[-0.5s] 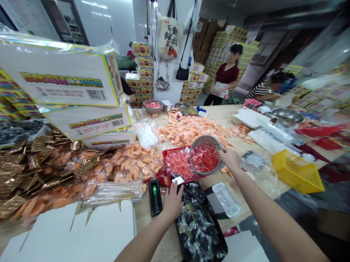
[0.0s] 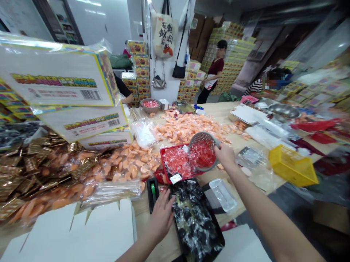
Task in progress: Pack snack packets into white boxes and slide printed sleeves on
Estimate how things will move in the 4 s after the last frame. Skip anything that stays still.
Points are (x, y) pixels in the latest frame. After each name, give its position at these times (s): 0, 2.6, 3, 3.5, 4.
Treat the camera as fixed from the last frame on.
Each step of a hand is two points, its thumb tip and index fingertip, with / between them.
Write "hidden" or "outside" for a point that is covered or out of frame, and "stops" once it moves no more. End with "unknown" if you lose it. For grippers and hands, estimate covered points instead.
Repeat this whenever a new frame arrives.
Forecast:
folding snack box with printed outside: (82, 234) (82, 234) (82, 234) outside outside
left hand: (169, 212)/(174, 198) (119, 243)/(118, 225) outside outside outside
right hand: (217, 148)/(217, 151) (169, 250)/(162, 241) outside outside unknown

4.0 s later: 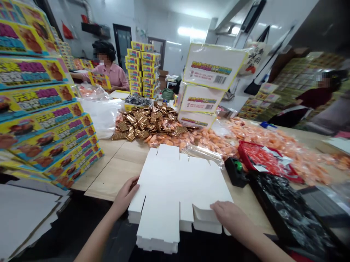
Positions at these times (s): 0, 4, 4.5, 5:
folding snack box with printed outside: (178, 186) (205, 205) (200, 206) (200, 200)
left hand: (139, 184)/(141, 177) (183, 165)/(182, 162) (181, 178)/(185, 169) (183, 172)/(181, 167)

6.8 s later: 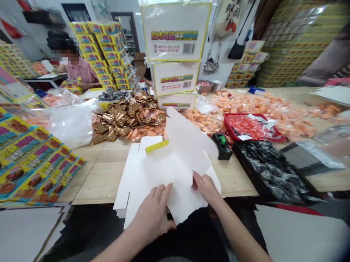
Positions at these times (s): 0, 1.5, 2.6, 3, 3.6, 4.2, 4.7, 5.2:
folding snack box with printed outside: (174, 169) (178, 167) (168, 165) (171, 165) (166, 168) (176, 162) (174, 162) (173, 165)
small foil tray: hidden hidden hidden hidden (328, 151) (324, 136) (169, 168) (164, 173)
thin wrapped wooden stick: hidden hidden hidden (193, 171) (183, 169) stops
left hand: (168, 217)/(172, 189) (160, 197)/(164, 199) (179, 192)/(183, 186) (175, 191)/(181, 191) (177, 195)/(178, 179) (182, 191)/(186, 172) (166, 185)/(175, 184) (172, 195)/(173, 186)
right hand: (192, 176)/(189, 178) (177, 195)/(173, 195) unknown

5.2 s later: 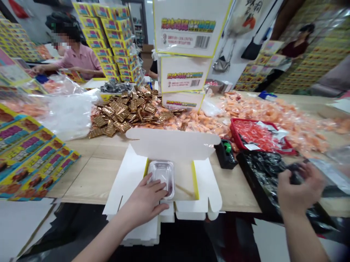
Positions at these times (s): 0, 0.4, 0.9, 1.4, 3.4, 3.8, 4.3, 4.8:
wrapped round black candy: (296, 174) (184, 188) (184, 191) stops
small red sauce packet: hidden hidden hidden (261, 137) (188, 182) stops
gold foil snack packet: hidden hidden hidden hidden (107, 128) (163, 177) stops
gold foil snack packet: hidden hidden hidden hidden (91, 152) (128, 201) (148, 185) (179, 185)
right hand: (282, 170)/(297, 160) (183, 192)/(181, 191) (256, 148)/(250, 143) (259, 134)/(256, 135) (192, 175)/(189, 171) (162, 166)/(161, 161) (158, 184)/(155, 171) (184, 184)/(182, 175)

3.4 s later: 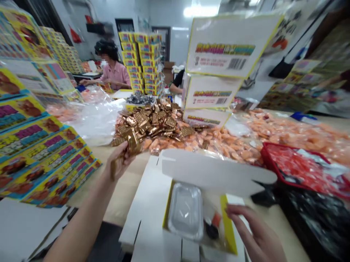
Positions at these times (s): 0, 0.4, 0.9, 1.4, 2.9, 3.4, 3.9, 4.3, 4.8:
gold foil snack packet: (132, 142) (187, 208) (182, 207) stops
gold foil snack packet: (116, 167) (152, 242) (177, 224) (211, 228) hidden hidden hidden hidden hidden
wrapped orange drumstick candy: hidden hidden hidden (145, 139) hidden hidden (188, 211) stops
wrapped orange drumstick candy: hidden hidden hidden hidden hidden hidden (290, 150) outside (177, 206)
wrapped orange drumstick candy: hidden hidden hidden hidden hidden hidden (297, 159) outside (228, 246)
left hand: (132, 142)/(137, 148) (161, 200)/(165, 206) (153, 193)/(154, 180) (142, 140)/(145, 142) unknown
right hand: (232, 219)/(226, 212) (190, 196)/(187, 188) (190, 227)/(184, 206) (219, 230)/(214, 214) (261, 160)/(254, 154) (241, 141)/(243, 140) (290, 142)/(291, 148) outside/(252, 255) (217, 204)/(206, 191)

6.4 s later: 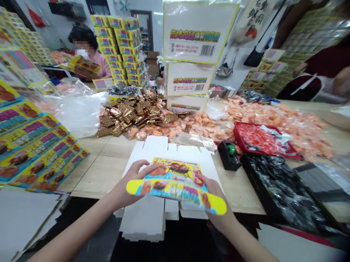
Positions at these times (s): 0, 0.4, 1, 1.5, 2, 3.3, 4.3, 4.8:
folding snack box with printed outside: (176, 182) (181, 169) (179, 168) (178, 170) (180, 169) (173, 172) (174, 167) (172, 169)
left hand: (152, 185)/(157, 168) (157, 178)/(161, 161) (163, 168)/(160, 158) (151, 158)/(154, 149) (157, 171)/(163, 152) (172, 172)/(189, 163) (178, 178)/(190, 173) (194, 170)/(188, 166)
right hand: (200, 190)/(199, 176) (202, 188)/(201, 168) (210, 151)/(206, 153) (203, 176)/(205, 161) (201, 175)/(204, 163) unknown

